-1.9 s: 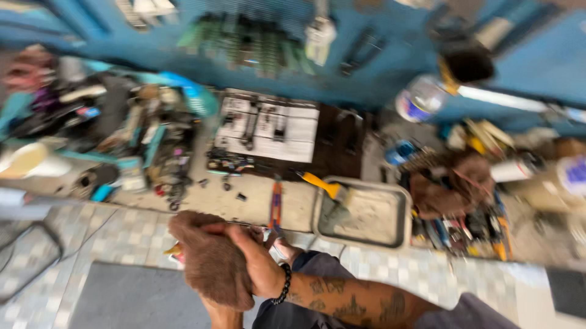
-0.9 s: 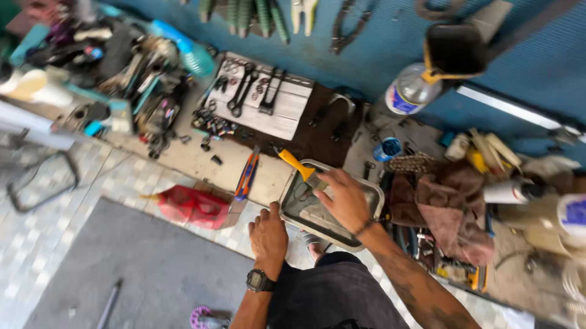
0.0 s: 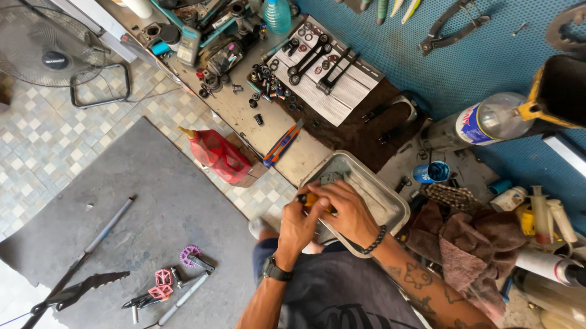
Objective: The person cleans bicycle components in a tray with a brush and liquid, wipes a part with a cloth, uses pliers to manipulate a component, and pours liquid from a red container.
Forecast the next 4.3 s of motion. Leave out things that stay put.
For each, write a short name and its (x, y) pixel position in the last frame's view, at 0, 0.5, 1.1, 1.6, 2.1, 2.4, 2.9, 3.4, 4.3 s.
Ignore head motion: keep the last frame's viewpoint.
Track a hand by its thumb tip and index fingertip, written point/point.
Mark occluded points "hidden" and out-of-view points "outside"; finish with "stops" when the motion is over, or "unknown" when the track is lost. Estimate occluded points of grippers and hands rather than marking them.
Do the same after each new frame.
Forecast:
left hand: (323, 199)/(317, 199) (309, 194)/(307, 191) (309, 197)/(305, 198) (310, 199)/(305, 200) (316, 202)/(308, 202) (316, 205)/(311, 201) (326, 208)/(322, 194) (326, 207)/(324, 193) (325, 201)/(322, 190)
right hand: (320, 206)/(316, 184) (372, 222)/(378, 209) (337, 193)/(331, 174) (329, 186)/(331, 179) (329, 185)/(331, 181) (339, 181)/(340, 171) (344, 186)/(343, 178) (341, 188)/(341, 177) (346, 183)/(349, 172)

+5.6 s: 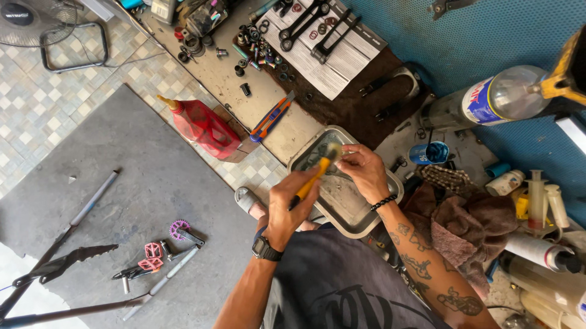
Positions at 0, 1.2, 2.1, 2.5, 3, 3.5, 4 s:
yellow-handled paintbrush: (314, 177) (302, 174) (304, 174) (309, 176) (319, 179) (317, 182) (310, 176)
left hand: (319, 184)/(316, 168) (307, 178)/(303, 165) (308, 176)/(308, 164) (317, 182)/(317, 167) (320, 185)/(318, 171) (324, 191)/(328, 175) (310, 179)/(312, 169)

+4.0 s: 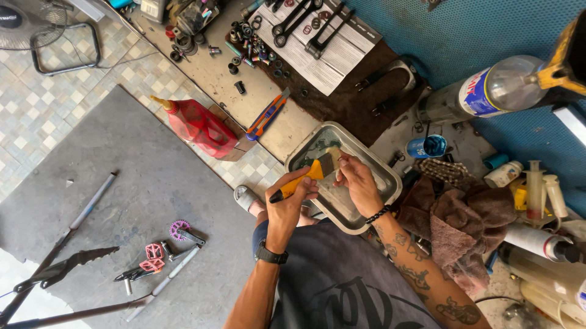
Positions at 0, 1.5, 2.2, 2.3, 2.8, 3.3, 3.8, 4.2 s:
yellow-handled paintbrush: (307, 176) (295, 185) (284, 175) (282, 173) (277, 166) stops
small metal ring: (341, 160) (353, 199) (352, 161) hidden hidden hidden hidden hidden
left hand: (307, 180)/(309, 169) (299, 185)/(296, 173) (287, 180)/(284, 168) (284, 178)/(281, 167) (279, 167)/(276, 159) stops
right hand: (342, 162)/(334, 153) (354, 202)/(355, 196) (354, 162)/(355, 160) (361, 159)/(359, 157) (305, 161)/(304, 148) (305, 165)/(303, 158) (327, 171)/(317, 164) (309, 165)/(311, 146)

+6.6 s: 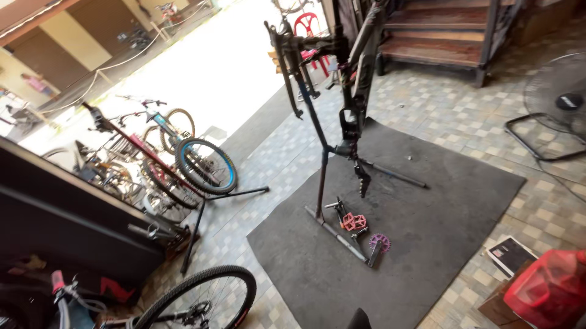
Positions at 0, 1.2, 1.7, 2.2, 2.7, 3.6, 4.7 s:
right hand: (491, 306)/(491, 300) outside outside outside outside outside outside

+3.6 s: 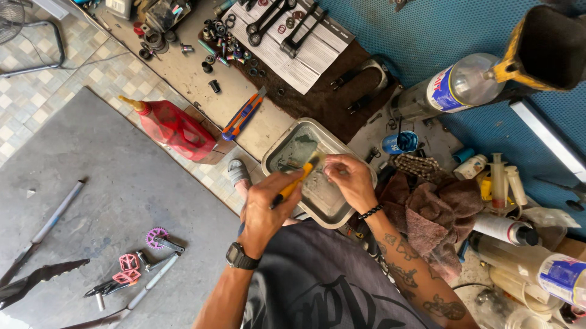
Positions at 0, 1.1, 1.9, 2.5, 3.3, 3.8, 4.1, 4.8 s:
brown cloth rag: (440, 222) (440, 222) (440, 222) (512, 247) (238, 327) outside outside (208, 302)
yellow-handled paintbrush: (299, 179) (288, 142) (318, 141) (305, 143) stops
rectangular metal tray: (318, 172) (314, 168) (338, 165) (343, 160) stops
small brass-colored ring: (325, 164) hidden hidden hidden hidden hidden outside (197, 319)
air blow gun with hose: hidden hidden hidden hidden (391, 316) (391, 316) (370, 296) outside
left hand: (301, 189)/(302, 173) (284, 142)/(286, 133) (341, 162)/(343, 144) (530, 252)/(528, 246) outside outside outside (180, 317)/(203, 300)
right hand: (328, 169)/(326, 159) (341, 168)/(340, 163) (357, 182)/(363, 181) (402, 240)/(405, 235) outside/(231, 317) (354, 262)/(364, 255) (365, 251)/(387, 236) (278, 327)/(287, 301)

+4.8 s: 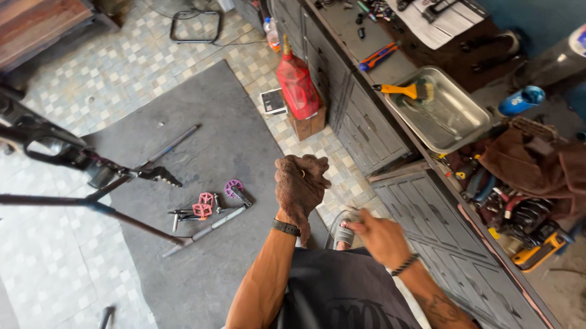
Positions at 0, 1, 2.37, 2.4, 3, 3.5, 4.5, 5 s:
brown cloth rag: (299, 187) (300, 190) (297, 189) (297, 189) (291, 189) (297, 187) (398, 221) (403, 221)
small brass-colored ring: (302, 174) hidden hidden hidden hidden hidden (444, 210) (481, 220)
air blow gun with hose: (355, 218) (328, 206) (335, 204) (335, 203) (331, 205) (344, 214) (535, 245) hidden
left hand: (294, 161)/(310, 163) (293, 158)/(309, 169) (292, 156)/(311, 166) (292, 158)/(310, 166) (310, 167)/(302, 170) (308, 161)/(315, 165) (476, 239)/(476, 217) (450, 242)/(450, 237)
right hand: (358, 222)/(364, 214) (333, 211)/(334, 228) (334, 209)/(337, 230) (335, 208)/(338, 230) (332, 208)/(339, 233) (339, 222)/(348, 234) (438, 216)/(454, 207) (474, 224)/(487, 220)

